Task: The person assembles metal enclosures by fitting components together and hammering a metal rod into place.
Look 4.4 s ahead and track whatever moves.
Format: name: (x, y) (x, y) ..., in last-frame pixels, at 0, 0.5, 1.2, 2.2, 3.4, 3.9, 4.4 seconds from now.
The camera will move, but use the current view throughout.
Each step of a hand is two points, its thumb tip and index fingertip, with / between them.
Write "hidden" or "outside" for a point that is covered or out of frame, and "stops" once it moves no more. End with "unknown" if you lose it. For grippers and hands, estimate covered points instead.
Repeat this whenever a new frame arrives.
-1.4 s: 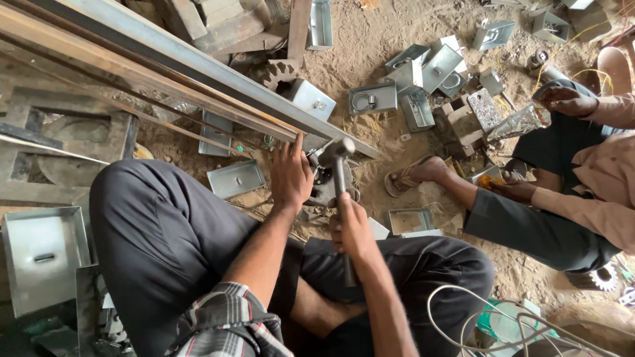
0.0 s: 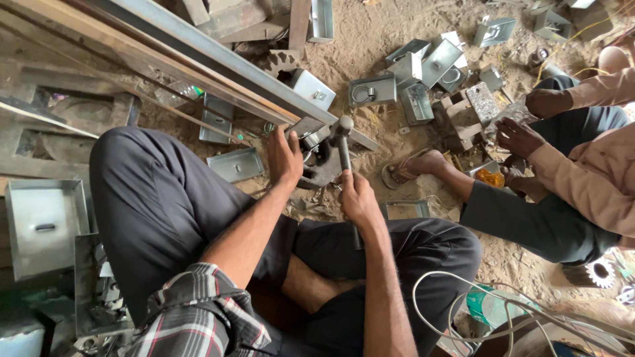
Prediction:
left hand: (293, 133)/(287, 128) (298, 107)/(285, 91) (342, 209)/(332, 199) (358, 216)/(346, 198) (353, 220)/(342, 199) (355, 172)/(348, 144) (324, 170)/(297, 121)

